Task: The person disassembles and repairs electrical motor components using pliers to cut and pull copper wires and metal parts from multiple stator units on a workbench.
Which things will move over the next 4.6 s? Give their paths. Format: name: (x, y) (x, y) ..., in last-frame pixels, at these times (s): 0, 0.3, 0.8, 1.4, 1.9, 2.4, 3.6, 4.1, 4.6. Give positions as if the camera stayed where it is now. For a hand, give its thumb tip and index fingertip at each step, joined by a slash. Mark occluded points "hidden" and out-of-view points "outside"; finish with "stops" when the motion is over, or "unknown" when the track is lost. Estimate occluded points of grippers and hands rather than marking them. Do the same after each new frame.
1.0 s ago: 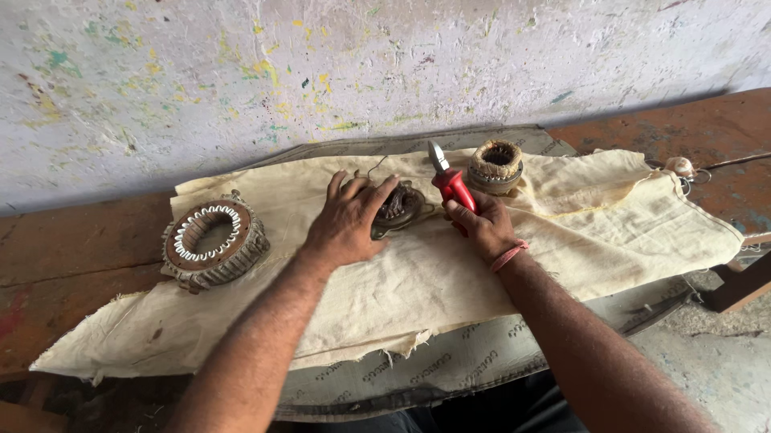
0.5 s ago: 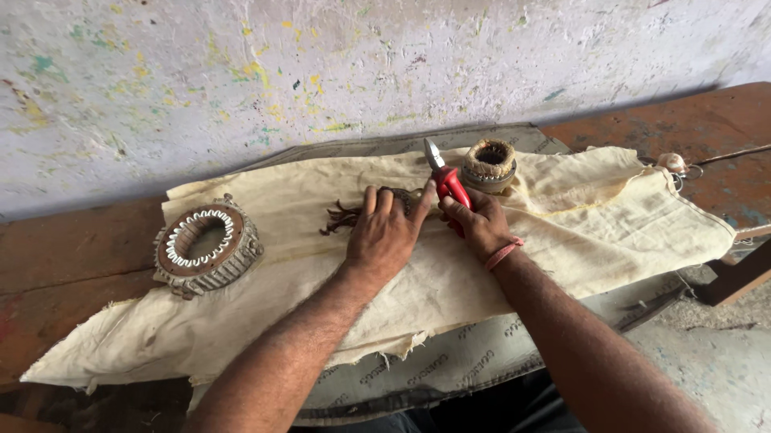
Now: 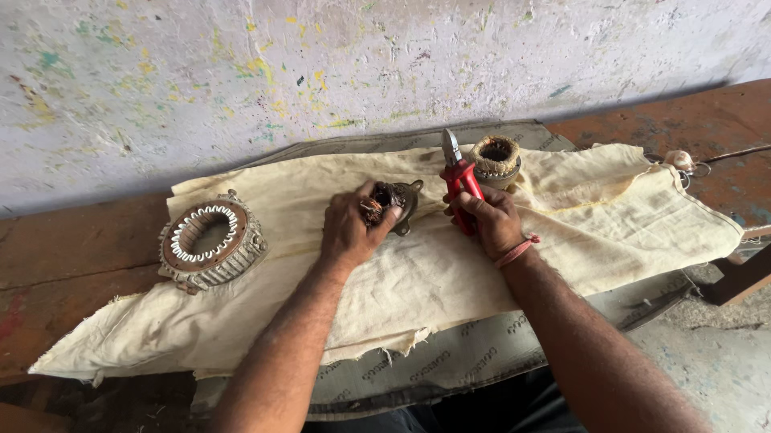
red-handled pliers: (461, 179) (445, 193) (446, 221) (445, 216) (444, 216) (452, 221) (442, 220) (469, 203) (487, 216)
left hand: (402, 218)/(367, 172) (393, 210)/(372, 186) (388, 207)/(375, 185) (398, 211)/(384, 193) (391, 209)/(380, 193) (388, 205)/(379, 191) (395, 215)/(386, 193) (387, 207)/(381, 201) (386, 206)/(381, 197)
right hand: (464, 196)/(454, 192) (453, 220)/(451, 219) (462, 241)/(473, 222) (454, 236)/(470, 223) (465, 225)/(459, 196) (460, 240)/(466, 216) (443, 246)/(442, 227) (465, 220)/(472, 212) (420, 215)/(418, 198)

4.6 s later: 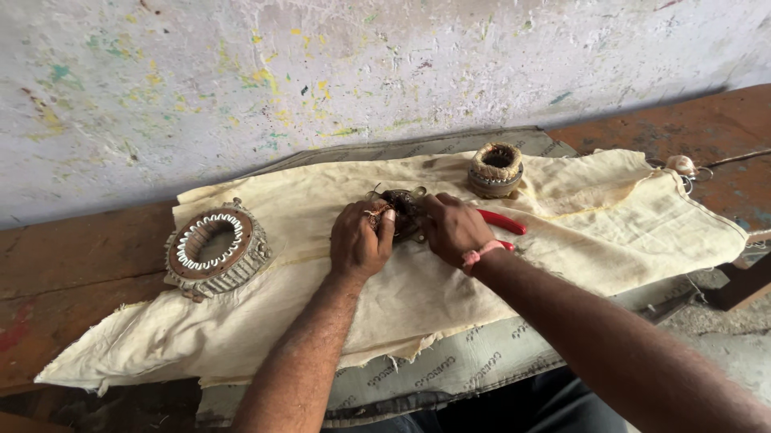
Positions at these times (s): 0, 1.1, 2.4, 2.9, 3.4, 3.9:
red-handled pliers: (489, 221) (489, 221) (457, 220) (487, 188) (464, 219) (456, 223)
right hand: (421, 220)/(419, 203) (418, 233)/(416, 206) (459, 236)/(473, 211) (490, 205)/(491, 211) (489, 235)/(481, 224) (478, 243)/(478, 229)

